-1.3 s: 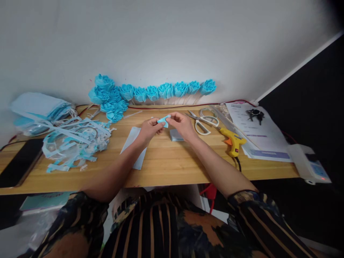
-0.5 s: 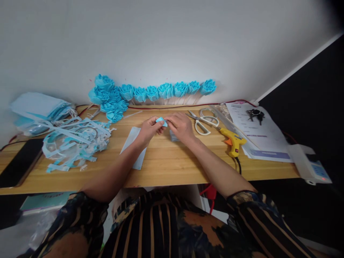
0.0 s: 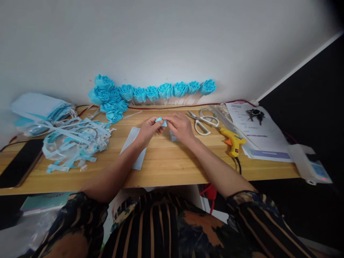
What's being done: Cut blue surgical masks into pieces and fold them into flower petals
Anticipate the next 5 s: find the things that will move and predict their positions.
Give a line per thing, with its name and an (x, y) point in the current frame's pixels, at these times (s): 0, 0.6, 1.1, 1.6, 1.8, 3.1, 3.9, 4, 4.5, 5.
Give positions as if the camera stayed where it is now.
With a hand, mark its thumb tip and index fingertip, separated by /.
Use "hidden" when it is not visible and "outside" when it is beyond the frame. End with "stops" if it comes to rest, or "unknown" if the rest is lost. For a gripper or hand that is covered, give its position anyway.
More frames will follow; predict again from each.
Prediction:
white-handled scissors: (201, 123) (201, 123) (201, 123) (201, 123) (201, 123) (201, 123) (190, 132) (186, 133) (182, 131) (182, 131)
white rectangular mask piece: hidden hidden hidden hidden hidden (171, 134) (171, 134) (171, 134) (168, 134) (166, 140)
left hand: (165, 120)/(162, 124) (166, 120)/(162, 124) (162, 117)/(159, 123) (165, 122)/(162, 124) (165, 122)/(161, 125) (163, 122)/(160, 124) (163, 120)/(160, 122) (162, 119)/(159, 121) (158, 116)/(155, 118) (159, 117)/(157, 120)
right hand: (167, 120)/(162, 120) (165, 120)/(168, 124) (164, 123)/(167, 126) (164, 122)/(167, 125) (164, 122)/(167, 125) (210, 141)/(209, 136) (192, 130)/(189, 128) (182, 129)/(181, 128) (174, 135)/(173, 134) (170, 138)/(169, 137)

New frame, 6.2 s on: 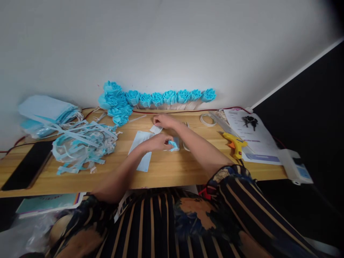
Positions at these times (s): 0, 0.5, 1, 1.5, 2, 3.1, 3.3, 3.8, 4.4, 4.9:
folded blue mask petal: (173, 145) (160, 121) (163, 124) (171, 133) (169, 136) (165, 123) (168, 128) (172, 129) (174, 132) (174, 132)
white rectangular mask piece: (156, 129) (180, 129) (171, 141) (170, 144) (172, 144) stops
thin white tape roll: (208, 119) (208, 119) (208, 119) (208, 119) (208, 119) (189, 117) (180, 126) (175, 120) stops
left hand: (172, 147)/(169, 148) (163, 121)/(161, 123) (166, 123)/(163, 125) (173, 135)/(170, 135) (171, 138)/(170, 137) (167, 124)/(164, 126) (171, 128)/(165, 132) (174, 132)/(170, 133) stops
right hand: (157, 124)/(154, 125) (180, 125)/(180, 119) (173, 137)/(174, 133) (173, 139)/(172, 137) (180, 149)/(173, 149) (196, 123)/(191, 124) (189, 131)/(184, 133) (189, 123)/(184, 118) (185, 125)/(179, 120) (192, 124)/(184, 115)

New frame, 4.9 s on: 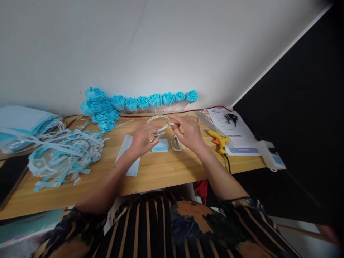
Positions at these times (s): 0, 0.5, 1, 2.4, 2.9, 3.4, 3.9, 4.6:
folded blue mask petal: (160, 134) (153, 129) (149, 125) (155, 134) (154, 133) (153, 123) (161, 120) (156, 124)
white-handled scissors: (177, 140) (177, 140) (181, 136) (189, 139) (189, 141) (200, 145) (196, 146) (189, 150)
thin white tape roll: (158, 123) (154, 120) (152, 118) (162, 125) (162, 125) (157, 118) (165, 125) (160, 123)
left hand: (158, 135)/(157, 137) (154, 130)/(151, 134) (151, 126)/(147, 129) (158, 136)/(153, 137) (158, 135)/(152, 137) (158, 123)/(152, 125) (164, 121)/(161, 122) (160, 124)/(156, 126)
right hand: (176, 125)/(168, 117) (182, 127)/(180, 121) (182, 139)/(181, 133) (189, 128)/(172, 139) (185, 133)/(171, 141) (193, 139)/(192, 144) (191, 140)/(199, 151) (185, 135)/(182, 134)

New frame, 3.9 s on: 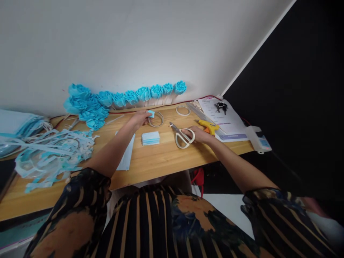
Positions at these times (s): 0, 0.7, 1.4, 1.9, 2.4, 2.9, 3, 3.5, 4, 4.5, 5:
folded blue mask petal: (150, 114) (144, 117) (144, 123) (145, 123) (145, 124) (144, 124) (144, 124) (145, 125) stops
white-handled scissors: (182, 135) (175, 139) stops
left hand: (154, 115)/(151, 115) (148, 117)/(145, 119) (147, 123)/(144, 124) (148, 123)/(146, 124) (148, 124)/(146, 126) (148, 125)/(146, 126) (148, 125)/(147, 126) (149, 125)/(147, 126) (150, 126)/(148, 128) (150, 126)/(149, 129) (151, 128)/(150, 130)
right hand: (180, 131)/(189, 140) (176, 127)/(173, 126) (173, 124)/(170, 127) unknown

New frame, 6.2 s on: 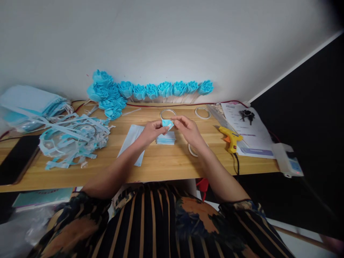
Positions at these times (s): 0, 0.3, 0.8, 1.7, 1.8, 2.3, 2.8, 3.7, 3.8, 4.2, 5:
folded blue mask petal: (168, 124) (168, 125) (169, 124) (166, 122) (166, 121) (168, 128) (165, 126) (145, 106) (141, 106) (144, 108) (150, 110)
thin white tape roll: (203, 113) (203, 113) (203, 113) (194, 113) (188, 119) (183, 129) (181, 126) (192, 113) (195, 113) (198, 113) (198, 113)
left hand: (171, 128)/(166, 130) (171, 128)/(165, 131) (171, 129)/(166, 132) (169, 125)/(165, 129) (168, 124)/(166, 127) (170, 132)/(169, 135) (165, 130)/(167, 130) (150, 109)/(151, 111) (146, 107)/(146, 110) (149, 108)/(147, 112) (154, 113)/(154, 116)
right hand: (173, 122)/(171, 122) (171, 125)/(172, 127) (171, 124)/(170, 126) (198, 119)/(196, 120) (193, 121)/(191, 123) (190, 127)/(181, 128) (191, 126)/(184, 119) (194, 117)/(190, 113) (197, 117)/(192, 114) (170, 121)/(169, 121) (172, 120)/(171, 121)

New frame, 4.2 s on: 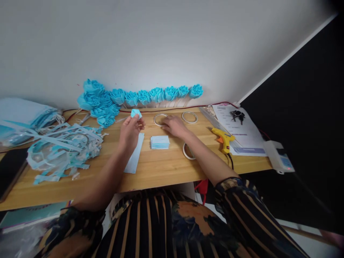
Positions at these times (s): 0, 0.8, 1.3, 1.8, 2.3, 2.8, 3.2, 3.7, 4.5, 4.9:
folded blue mask petal: (136, 114) (142, 116) (159, 129) (152, 125) (156, 128) (154, 126) (144, 119) (157, 128) (154, 126) (153, 125)
thin white tape roll: (161, 120) (157, 120) (163, 125) (163, 124) (165, 125) (164, 128) (163, 123) (163, 127) stops
left hand: (140, 114)/(140, 118) (145, 118)/(146, 122) (162, 132)/(156, 136) (153, 127)/(152, 131) (159, 132)/(152, 136) (155, 129)/(152, 134) (147, 121)/(148, 127) (159, 132)/(156, 135) (158, 130)/(154, 132) (156, 129)/(153, 133)
right hand: (164, 125)/(163, 125) (164, 125)/(164, 125) (165, 129)/(165, 129) (169, 128)/(166, 127) (168, 128)/(163, 119) (168, 129)/(162, 124) (173, 126)/(167, 121) (167, 127)/(163, 122) (169, 125)/(165, 120) (166, 128)/(162, 122)

